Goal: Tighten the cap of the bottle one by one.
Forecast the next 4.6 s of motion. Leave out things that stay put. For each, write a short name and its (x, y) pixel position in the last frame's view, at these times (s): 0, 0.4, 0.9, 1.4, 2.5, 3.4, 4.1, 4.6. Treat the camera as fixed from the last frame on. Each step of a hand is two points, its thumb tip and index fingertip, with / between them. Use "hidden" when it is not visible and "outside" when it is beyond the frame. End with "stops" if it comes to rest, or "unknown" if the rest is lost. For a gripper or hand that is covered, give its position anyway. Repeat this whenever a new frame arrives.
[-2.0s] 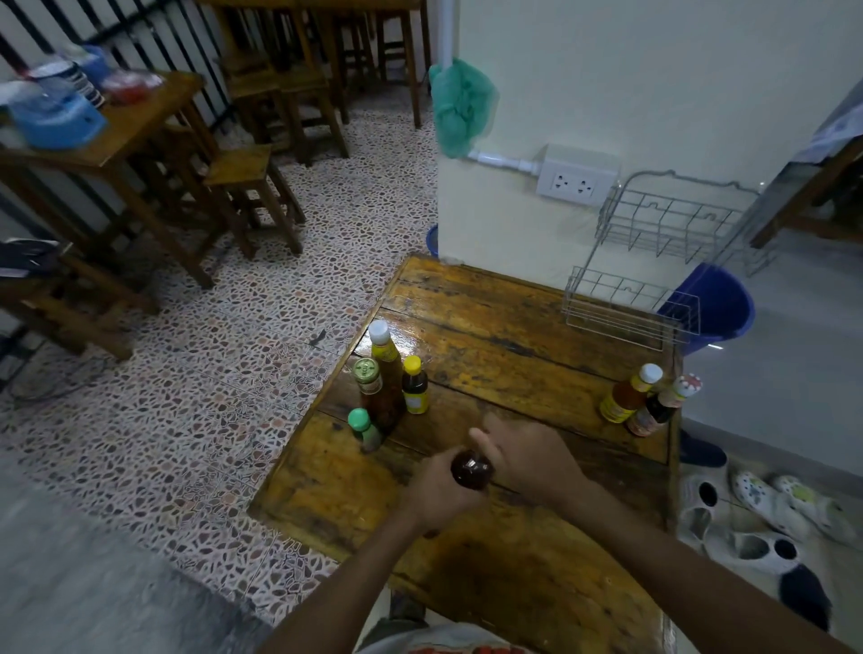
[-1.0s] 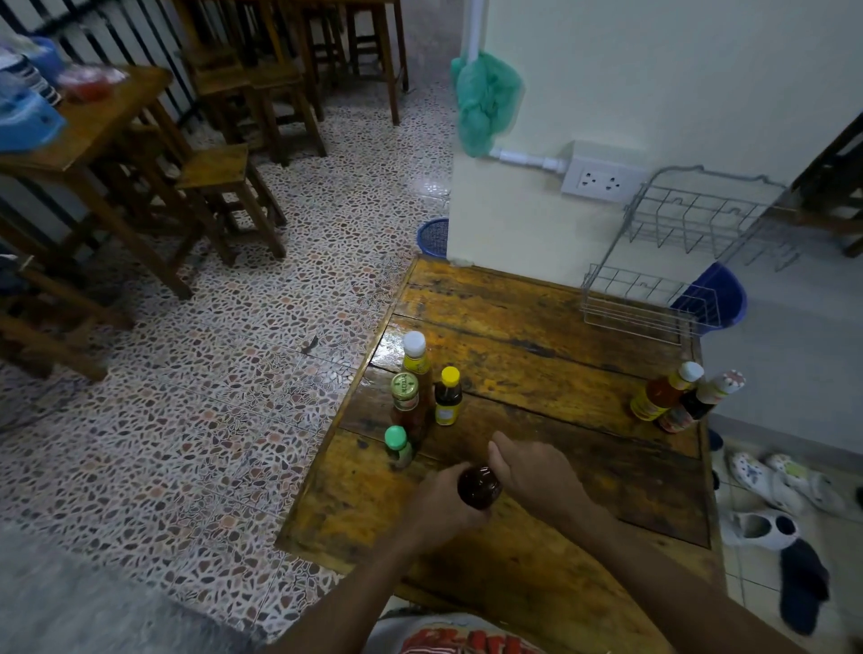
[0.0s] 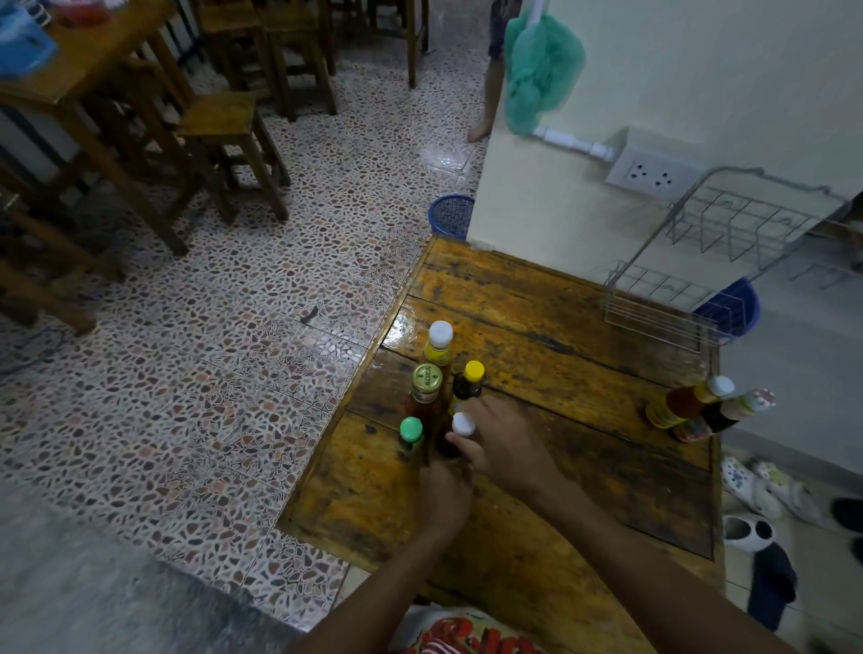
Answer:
dark sauce bottle with red-and-white patterned cap: (716, 417) (716, 417) (716, 417) (710, 430) (618, 486) (505, 498) (496, 492) (501, 481)
left hand: (465, 460)/(451, 437) (466, 457)/(462, 438) (479, 468)/(470, 457) (722, 453)/(718, 435) (632, 499)/(623, 501) (507, 525)/(499, 496) (502, 525)/(506, 501) (501, 504)/(495, 472)
right hand: (450, 437)/(458, 413) (457, 423)/(454, 392) (506, 436)/(493, 390) (773, 404)/(776, 378) (695, 486)/(701, 474) (549, 453)/(582, 498) (530, 466)/(541, 474) (542, 429)/(549, 451)

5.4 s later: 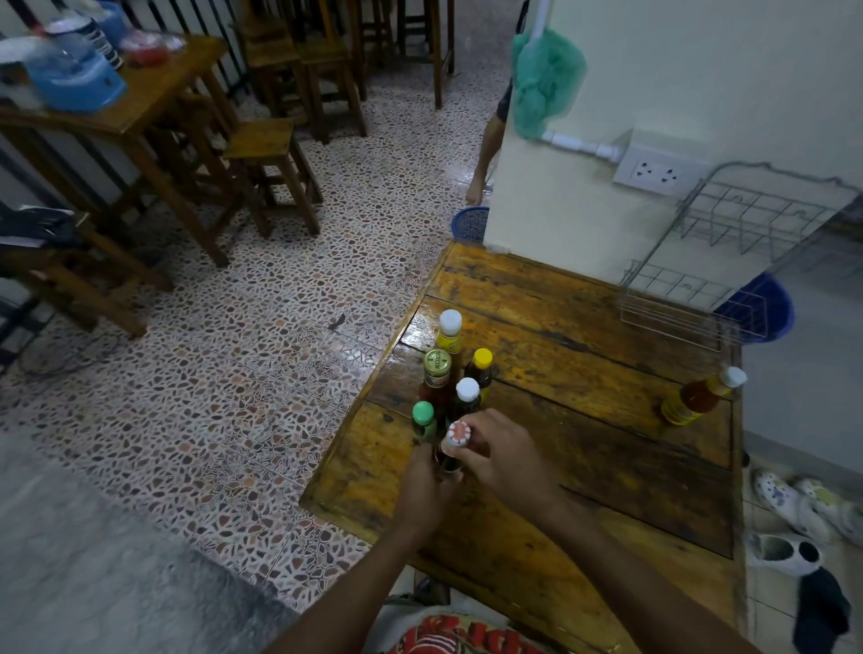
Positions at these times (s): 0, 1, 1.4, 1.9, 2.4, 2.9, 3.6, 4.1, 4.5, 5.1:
amber sauce bottle with yellow label and white cap: (697, 398) (697, 398) (697, 398) (696, 418) (637, 478) (591, 497) (551, 494) (536, 497) (539, 470) (530, 461)
left hand: (458, 472)/(449, 447) (486, 489)/(470, 483) (666, 436)/(646, 424) (735, 424)/(736, 394) (672, 502)/(656, 474) (623, 533)/(611, 493) (570, 529)/(570, 478) (534, 512)/(529, 478) (553, 482)/(544, 451) (543, 467)/(538, 457)
right hand: (449, 448)/(455, 430) (504, 440)/(506, 412) (712, 403)/(716, 386) (733, 409)/(724, 392) (694, 444)/(697, 453) (639, 470)/(658, 484) (574, 461)/(595, 479) (569, 474)/(573, 479) (539, 441)/(566, 474) (521, 443)/(543, 437)

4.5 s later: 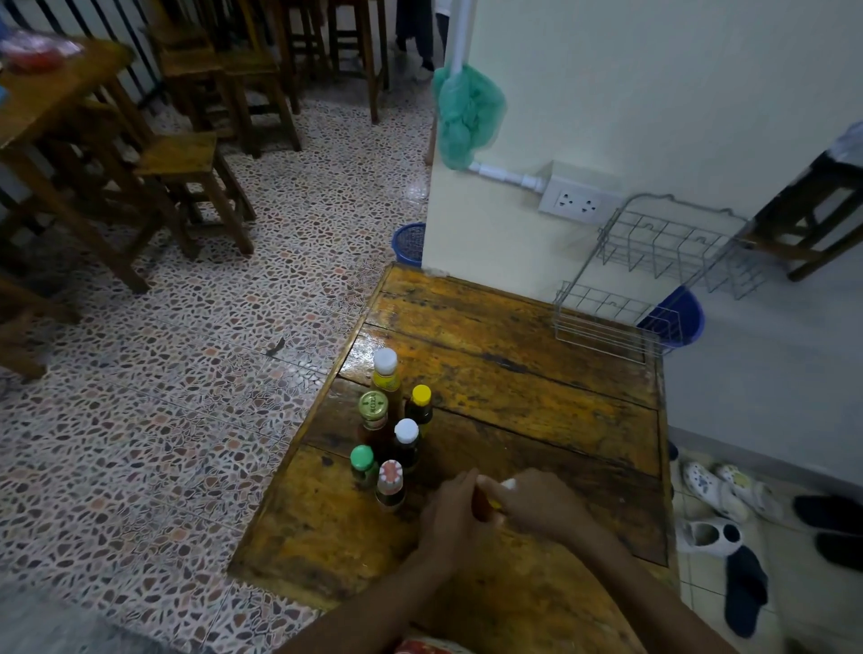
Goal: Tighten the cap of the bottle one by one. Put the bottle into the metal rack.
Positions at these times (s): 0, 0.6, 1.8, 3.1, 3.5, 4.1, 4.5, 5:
dark sauce bottle with red-and-white patterned cap: (390, 485) (390, 485) (389, 488) (437, 502) (530, 376) (587, 299) (583, 278) (578, 283)
amber sauce bottle with yellow label and white cap: (485, 502) (477, 493) (471, 490) (487, 509) (588, 386) (620, 308) (612, 297) (598, 295)
left hand: (499, 516)/(489, 484) (488, 501)/(483, 490) (390, 523)/(374, 493) (444, 527)/(437, 485) (548, 387)/(548, 364) (593, 314)/(581, 293) (581, 300)/(569, 286) (576, 301)/(570, 278)
right hand: (482, 478)/(510, 509) (464, 482)/(486, 472) (472, 521)/(480, 472) (485, 531)/(484, 480) (581, 388)/(598, 363) (616, 315)/(626, 300) (601, 307)/(618, 292) (598, 310)/(609, 289)

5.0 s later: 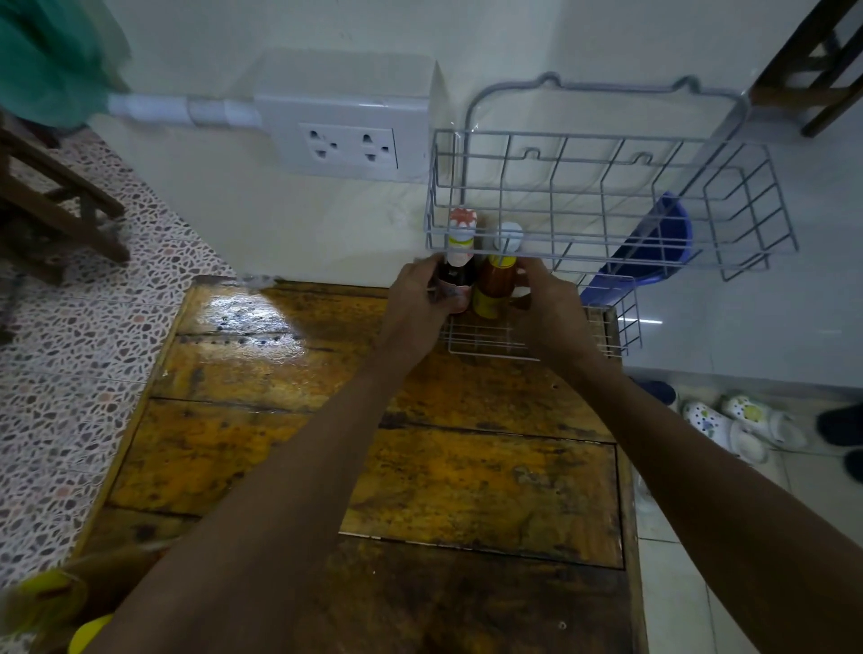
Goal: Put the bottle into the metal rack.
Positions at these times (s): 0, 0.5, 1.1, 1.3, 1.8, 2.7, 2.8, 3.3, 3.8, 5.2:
dark sauce bottle with white cap: outside outside outside outside outside (607, 336) (610, 316) (589, 270) (582, 273) (576, 282)
small bottle with green cap: outside outside outside outside outside (510, 320) (530, 308) (541, 290) (533, 277) (533, 284)
left hand: (461, 297)/(447, 258) (465, 300)/(438, 262) (373, 619)/(347, 572) outside outside (536, 340)/(507, 306) (549, 325)/(522, 292) (551, 305)/(524, 284) (533, 303)/(525, 300) outside
right hand: (496, 306)/(511, 265) (491, 305)/(516, 264) (364, 535)/(379, 470) outside/(268, 584) outside (588, 351)/(614, 312) (595, 334)/(619, 297) (571, 298)/(590, 276) (565, 300)/(590, 272) outside/(220, 599)

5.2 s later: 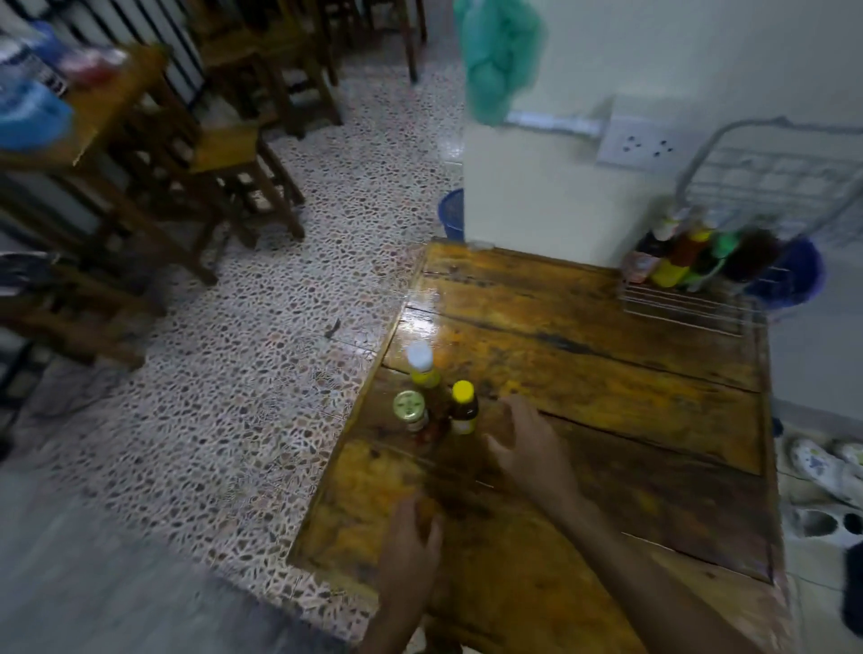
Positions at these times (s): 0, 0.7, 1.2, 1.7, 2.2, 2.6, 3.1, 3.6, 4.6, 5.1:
dark sauce bottle with yellow cap: (462, 409) (498, 427) (816, 331) (799, 273) (788, 263) (786, 262) (785, 262) (776, 271) stops
tall red sauce bottle with gold lid: (417, 418) (417, 418) (417, 418) (417, 418) (417, 418) (417, 418) (417, 418) (417, 418) (416, 427) (565, 352)
left hand: (439, 520)/(425, 498) (462, 526)/(439, 480) (706, 410)/(682, 358) (727, 372)/(692, 336) (727, 371)/(692, 337) (725, 372)/(690, 338) (719, 375)/(689, 340) (632, 456)/(615, 417) (417, 456)/(417, 424) (586, 378)/(568, 330)
right hand: (485, 440)/(499, 406) (482, 439)/(509, 409) (784, 343)/(810, 320) (787, 280)/(808, 265) (786, 278)/(803, 247) (788, 276)/(799, 243) (781, 286)/(810, 246) (710, 396)/(710, 375) (413, 451)/(427, 435) (578, 340)/(602, 316)

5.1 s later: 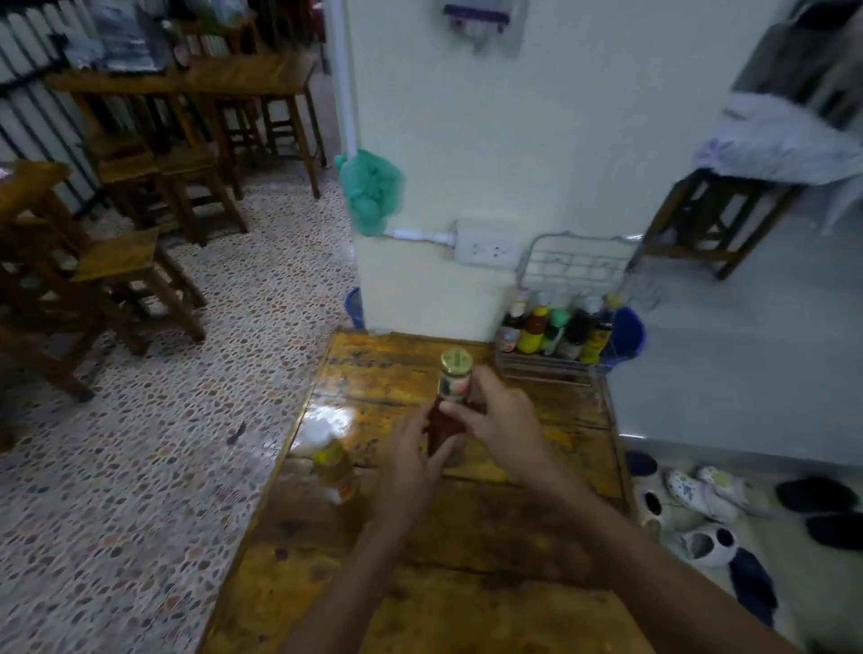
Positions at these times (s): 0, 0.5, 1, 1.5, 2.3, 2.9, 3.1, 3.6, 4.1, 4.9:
tall red sauce bottle with gold lid: (449, 403) (575, 200) (549, 228) stops
tall orange sauce bottle with white cap: (333, 468) (333, 468) (333, 468) (333, 468) (333, 468) (348, 457) (379, 421) (609, 202) (594, 225) (582, 225)
left hand: (468, 423)/(450, 385) (581, 213)/(567, 193) (555, 246)/(538, 223) (545, 255)/(532, 224) (448, 501)/(420, 488) (356, 477)/(342, 456) (382, 448)/(374, 422) (602, 236)/(598, 205) (601, 256)/(581, 227) (605, 268)/(575, 240)
right hand: (453, 390)/(469, 369) (579, 180)/(597, 153) (551, 211)/(570, 192) (547, 230)/(567, 213) (412, 393)/(415, 359) (345, 463)/(347, 435) (376, 429)/(375, 396) (626, 191)/(639, 155) (613, 212)/(621, 189) (592, 217)/(609, 199)

